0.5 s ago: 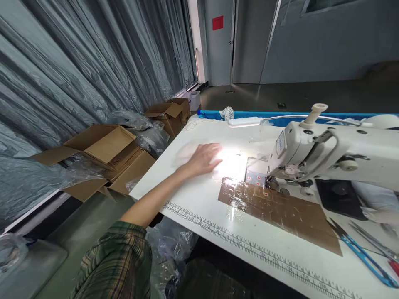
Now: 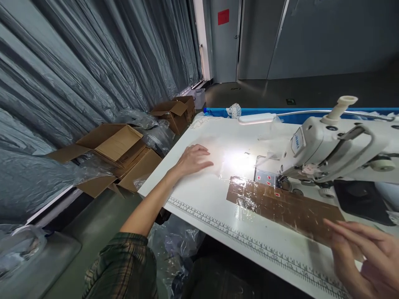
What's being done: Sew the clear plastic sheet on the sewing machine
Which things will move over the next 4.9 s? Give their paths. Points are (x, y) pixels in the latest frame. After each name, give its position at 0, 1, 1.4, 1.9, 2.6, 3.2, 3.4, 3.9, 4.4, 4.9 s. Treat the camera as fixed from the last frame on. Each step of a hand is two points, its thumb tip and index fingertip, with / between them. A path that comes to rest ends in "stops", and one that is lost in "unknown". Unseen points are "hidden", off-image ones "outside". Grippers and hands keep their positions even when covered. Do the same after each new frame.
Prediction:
translucent plastic sheet: (203, 159) (271, 200) (282, 221) (265, 193) (270, 195) (272, 199) (272, 201) stops
left hand: (211, 165)/(209, 159) (256, 191)/(258, 187) (281, 208)/(280, 208) (261, 173)/(264, 166) (271, 192)/(275, 185) (271, 191)/(277, 187) (275, 218)/(280, 194) (279, 201)/(284, 193) (272, 202)/(273, 204) (272, 202)/(274, 203)

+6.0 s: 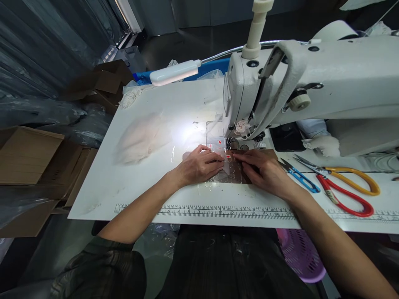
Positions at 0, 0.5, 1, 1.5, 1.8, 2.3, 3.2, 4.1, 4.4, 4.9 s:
translucent plastic sheet: (223, 166) (223, 167) (221, 166) (223, 166) (221, 159) stops
left hand: (222, 168)/(223, 169) (222, 168)/(223, 169) (221, 161)/(221, 159) (225, 167)/(225, 156) (225, 159)/(226, 150) (224, 159)/(226, 147) (220, 161)/(222, 161) (219, 171)/(223, 168) (218, 171)/(222, 168) (220, 171)/(222, 160)
right hand: (244, 165)/(231, 155) (242, 171)/(227, 162) (237, 174)/(226, 168) (237, 174)/(226, 167) (239, 168)/(227, 160) (238, 168)/(226, 158) (238, 167)/(228, 158) (239, 167)/(228, 157) (237, 166)/(227, 155) (237, 165)/(229, 153)

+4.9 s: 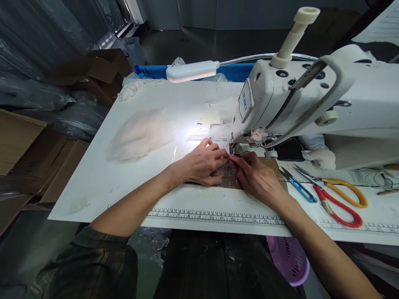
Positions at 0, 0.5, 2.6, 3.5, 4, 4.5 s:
translucent plastic sheet: hidden hidden (141, 139) (224, 173) (224, 171) (219, 211)
left hand: (224, 175)/(226, 165) (227, 171)/(227, 159) (143, 135)/(141, 133) (228, 183)/(226, 178) (216, 160)/(211, 159) (230, 184)/(229, 185)
right hand: (240, 171)/(232, 158) (239, 168)/(232, 157) (270, 138)/(286, 129) (245, 178)/(236, 171) (248, 174)/(238, 168) (239, 203)/(222, 185)

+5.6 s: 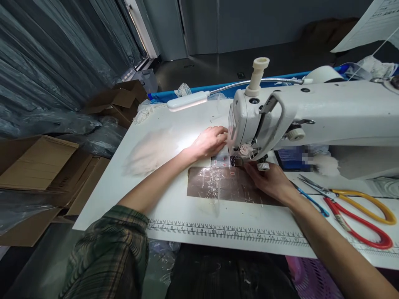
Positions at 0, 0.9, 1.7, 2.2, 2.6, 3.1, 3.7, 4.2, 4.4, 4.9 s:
translucent plastic sheet: (221, 173) (223, 183) (223, 186) (213, 178) (222, 179) (225, 182) stops
left hand: (225, 144)/(226, 144) (227, 184)/(231, 182) (221, 173)/(220, 174) (226, 168)/(223, 162) (224, 185)/(221, 185) (226, 188)/(225, 186) (226, 193)/(227, 193) stops

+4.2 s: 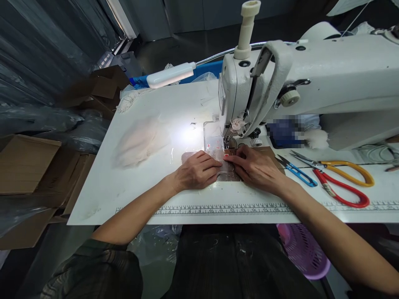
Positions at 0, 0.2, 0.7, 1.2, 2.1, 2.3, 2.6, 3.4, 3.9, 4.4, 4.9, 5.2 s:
translucent plastic sheet: (220, 163) (220, 163) (221, 163) (220, 165) (219, 166) (220, 165) (221, 164) (220, 156) stops
left hand: (219, 174)/(219, 174) (220, 174)/(220, 174) (220, 175)/(221, 174) (223, 183)/(222, 173) (220, 177)/(219, 162) (222, 174)/(221, 159) (224, 166)/(223, 155) (222, 156)/(225, 145) stops
right hand: (235, 166)/(225, 159) (237, 168)/(225, 159) (239, 168)/(225, 160) (239, 175)/(225, 171) (239, 175)/(225, 172) (239, 175)/(225, 172) (238, 174)/(225, 169) (237, 166)/(225, 158) stops

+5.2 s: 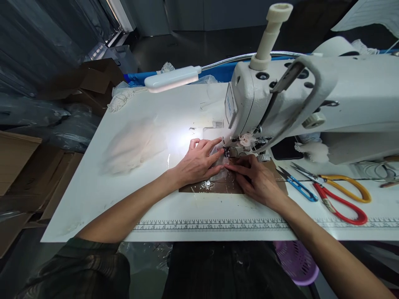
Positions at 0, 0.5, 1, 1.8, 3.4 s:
translucent plastic sheet: (221, 164) (223, 171) (222, 170) (221, 169) (213, 145)
left hand: (222, 167)/(223, 153) (219, 181)/(221, 178) (219, 183)/(223, 178) (218, 181)/(225, 168) (223, 178)/(221, 156)
right hand: (237, 175)/(225, 167) (237, 176)/(226, 166) (238, 176)/(226, 166) (236, 173)/(226, 161) (251, 171)/(249, 164)

